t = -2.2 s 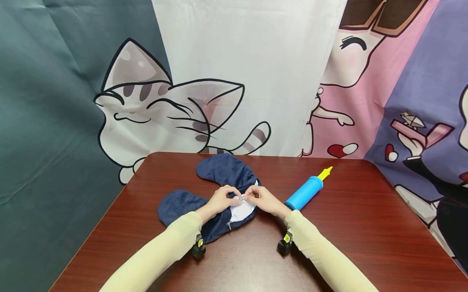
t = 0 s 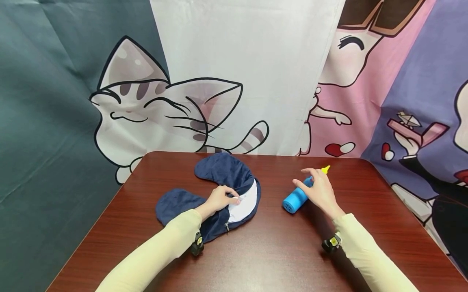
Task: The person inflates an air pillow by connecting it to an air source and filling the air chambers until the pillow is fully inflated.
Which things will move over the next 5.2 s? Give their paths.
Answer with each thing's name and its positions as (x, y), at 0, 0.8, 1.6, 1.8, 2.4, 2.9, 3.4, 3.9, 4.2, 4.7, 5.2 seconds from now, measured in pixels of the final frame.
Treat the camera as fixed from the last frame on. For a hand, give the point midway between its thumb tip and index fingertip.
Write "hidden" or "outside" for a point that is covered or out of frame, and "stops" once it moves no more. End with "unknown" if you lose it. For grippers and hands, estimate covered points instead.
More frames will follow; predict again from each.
blue hand pump with yellow nozzle: (304, 191) (302, 194) (308, 199) (310, 199) (314, 195) (313, 192) (312, 189) (307, 191) (303, 195) (299, 204) (299, 206)
right hand: (299, 176) (302, 184) (304, 190) (305, 191) (310, 190) (302, 184) (303, 184) (297, 188) (290, 194) (284, 204) (284, 206)

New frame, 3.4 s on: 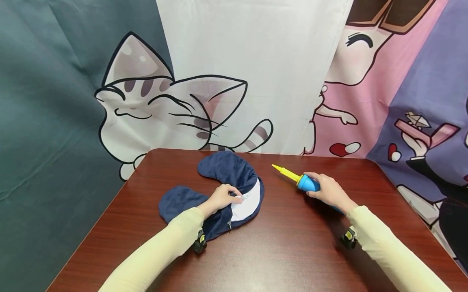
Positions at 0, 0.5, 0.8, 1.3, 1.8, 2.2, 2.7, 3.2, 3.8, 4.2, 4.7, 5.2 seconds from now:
blue hand pump with yellow nozzle: (317, 189) (312, 192) (307, 195) (303, 204) (303, 206) (301, 207) stops
left hand: (241, 200) (241, 200) (241, 200) (241, 200) (241, 201) (240, 201) (240, 202) (240, 203) (241, 201) (239, 191) (244, 184) (258, 190)
right hand: (307, 184) (301, 188) (294, 194) (288, 204) (288, 206) (286, 206) (285, 206) (282, 205) (283, 206) (289, 212) stops

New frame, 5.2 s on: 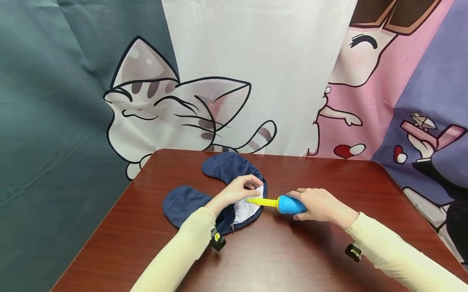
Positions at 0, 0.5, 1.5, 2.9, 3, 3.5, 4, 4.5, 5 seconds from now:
blue hand pump with yellow nozzle: (301, 206) (301, 206) (306, 203) (340, 199) (338, 199) (324, 198) (308, 195) (293, 194) (291, 193)
left hand: (260, 190) (268, 196) (272, 202) (273, 201) (273, 201) (272, 200) (272, 199) (270, 197) (266, 197)
right hand: (291, 209) (291, 208) (301, 208) (341, 205) (340, 204) (324, 203) (304, 198) (287, 198) (287, 196)

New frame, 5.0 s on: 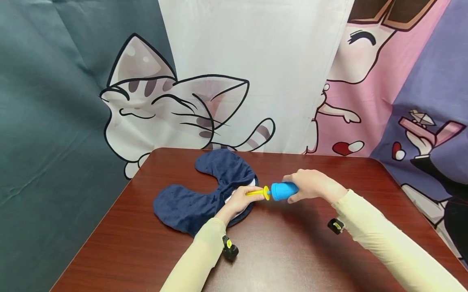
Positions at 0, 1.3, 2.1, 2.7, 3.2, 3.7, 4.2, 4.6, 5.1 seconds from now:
blue hand pump with yellow nozzle: (290, 191) (320, 188) (309, 187) (292, 187) (283, 189) (292, 190) (308, 189) (321, 186) (321, 187)
right hand: (286, 194) (321, 193) (308, 190) (287, 191) (277, 194) (289, 193) (309, 193) (322, 190) (322, 191)

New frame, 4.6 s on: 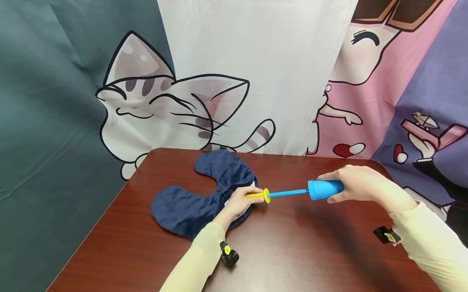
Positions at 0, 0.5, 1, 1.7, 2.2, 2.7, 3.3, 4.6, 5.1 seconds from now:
blue hand pump with yellow nozzle: (322, 189) (323, 190) (309, 192) (287, 194) (286, 197) (302, 196) (320, 195) (303, 196) (291, 196)
right hand: (324, 193) (323, 195) (305, 196) (279, 198) (280, 200) (299, 200) (320, 199) (298, 200) (284, 199)

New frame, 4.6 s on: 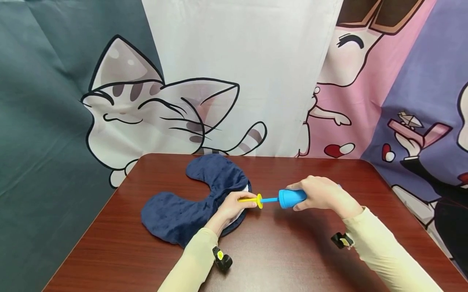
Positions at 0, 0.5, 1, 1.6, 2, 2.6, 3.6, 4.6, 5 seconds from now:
blue hand pump with yellow nozzle: (295, 197) (284, 197) (278, 198) (295, 199) (310, 198) (316, 197) (286, 198) (294, 199) (309, 199)
right hand: (291, 202) (276, 201) (271, 202) (294, 204) (312, 204) (317, 199) (279, 202) (292, 202) (309, 203)

